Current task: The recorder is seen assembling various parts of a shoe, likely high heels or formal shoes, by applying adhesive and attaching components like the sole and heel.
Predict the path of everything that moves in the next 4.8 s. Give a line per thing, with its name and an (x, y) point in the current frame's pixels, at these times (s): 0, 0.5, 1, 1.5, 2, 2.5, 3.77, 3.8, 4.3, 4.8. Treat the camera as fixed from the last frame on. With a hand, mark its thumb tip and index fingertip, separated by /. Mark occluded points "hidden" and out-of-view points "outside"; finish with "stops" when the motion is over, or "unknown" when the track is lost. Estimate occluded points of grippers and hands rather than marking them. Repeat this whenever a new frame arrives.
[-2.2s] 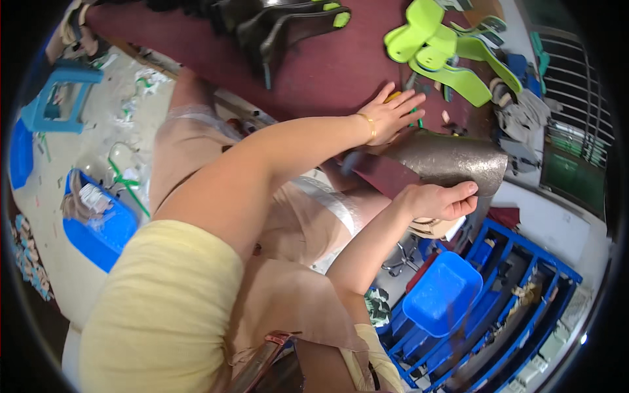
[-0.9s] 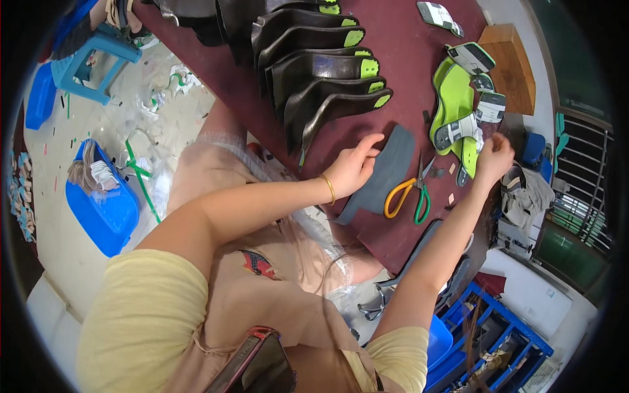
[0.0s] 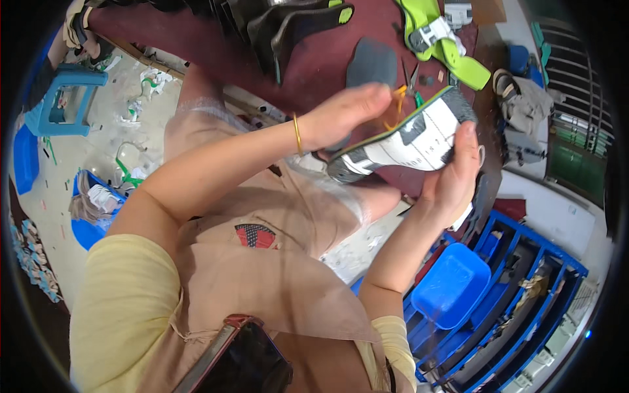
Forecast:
green insole board with white labelled underside: (408, 140) (355, 156) (348, 149) (341, 151) (322, 141) (331, 143) (332, 132) (334, 133) (342, 133) (310, 113)
left hand: (382, 95)/(399, 108) (336, 138)/(365, 176) (325, 154)/(333, 177) (327, 151)/(325, 172) (307, 112)/(337, 154) (313, 146)/(306, 172) (313, 136)/(314, 162) (314, 139)/(314, 163) (326, 141)/(319, 165) (291, 74)/(335, 128)
right hand: (471, 122)/(457, 109) (403, 163)/(400, 151) (378, 162)/(379, 164) (377, 167)/(379, 168) (366, 155)/(363, 149) (354, 156)/(357, 156) (360, 136)/(374, 133) (361, 137)/(374, 133) (366, 135)/(386, 137) (366, 193)/(375, 185)

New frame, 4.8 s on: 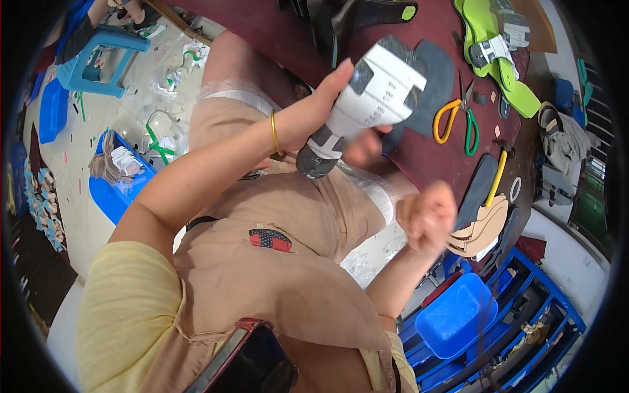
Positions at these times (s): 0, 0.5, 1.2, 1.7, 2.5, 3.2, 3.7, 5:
green insole board with white labelled underside: (362, 106) (406, 87) (407, 70) (424, 85) (488, 180) (420, 136) (420, 137) (411, 146)
dark leather cover piece with grey backing: (430, 86) (430, 86) (430, 86) (430, 86) (440, 118) (384, 117) (382, 120) (379, 129)
scissors with yellow and green handles: (460, 112) (460, 112) (460, 112) (478, 132) (481, 137) stops
left hand: (347, 58)/(387, 127) (397, 25)/(450, 83) (390, 23)/(446, 58) (422, 38)/(450, 73) (428, 106)/(437, 106) unknown
right hand: (408, 205)/(419, 197) (404, 169)/(384, 176) (437, 132)/(455, 126) (463, 145)/(479, 141) (451, 181)/(461, 154) (372, 159)/(409, 145) (372, 161)/(403, 144) (420, 174)/(429, 123)

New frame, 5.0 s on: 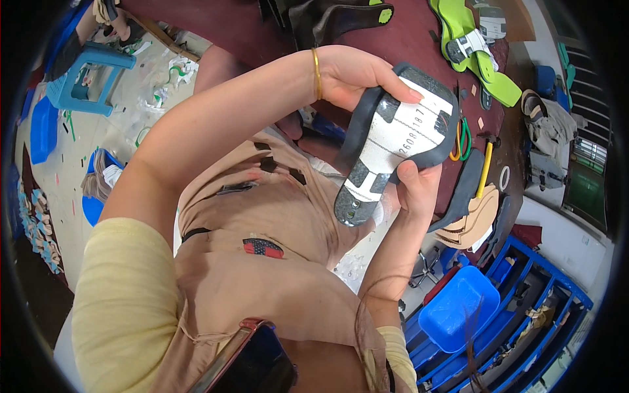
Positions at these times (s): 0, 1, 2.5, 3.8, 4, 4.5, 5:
green insole board with white labelled underside: (395, 142) (422, 158) (408, 140) (370, 130) (391, 132) (366, 140) (367, 146)
dark leather cover piece with grey backing: (362, 128) (407, 141) (436, 159) (394, 150) (420, 126) (341, 162) (383, 146)
left hand: (419, 96)/(428, 110) (392, 87)/(406, 135) (427, 141)/(434, 143) (386, 143)/(388, 148) (403, 148)/(403, 156) (385, 108)/(407, 124) (381, 112)/(403, 128)
right hand: (406, 168)/(411, 120) (445, 165)/(442, 135) (405, 163)/(411, 143) (420, 145)/(404, 159) (428, 138)/(409, 155) (419, 158)/(405, 169) (405, 140)/(389, 148)

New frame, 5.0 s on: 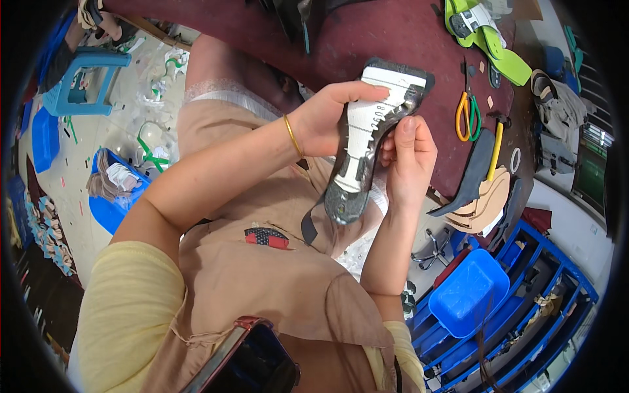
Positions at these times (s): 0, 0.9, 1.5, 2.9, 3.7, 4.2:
green insole board with white labelled underside: (369, 128) (392, 112) (434, 83) (387, 118) (403, 132) (336, 93)
dark leather cover piece with grey backing: (386, 128) (408, 113) (418, 57) (325, 122) (409, 133) (425, 135)
left hand: (382, 90)/(408, 108) (409, 84)/(415, 87) (430, 120)/(441, 117) (406, 130)/(406, 112) (403, 141)/(411, 123) (399, 128)/(401, 121)
right hand: (410, 121)/(392, 130) (404, 140)/(414, 123) (435, 143)/(437, 130) (445, 161)/(444, 157) (427, 147)/(429, 145) (482, 152)/(487, 147)

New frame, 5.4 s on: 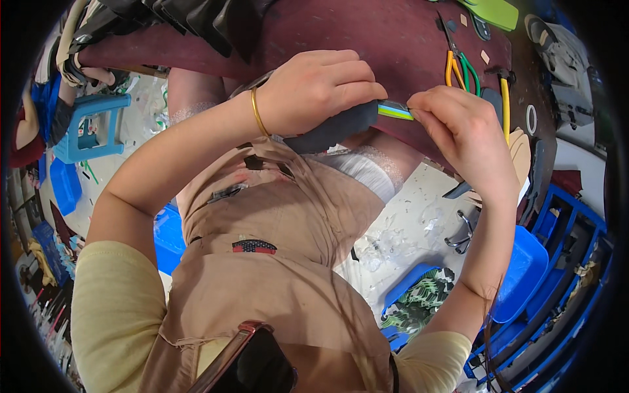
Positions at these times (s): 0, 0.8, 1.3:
green insole board with white labelled underside: (378, 108) (356, 149) (380, 132)
dark leather cover piece with grey backing: (339, 128) (314, 153) (331, 146)
left hand: (354, 105)/(379, 90) (337, 135)/(361, 130) (361, 126)/(385, 114)
right hand: (427, 117)/(425, 107) (395, 157)/(397, 151) (489, 222)/(479, 229)

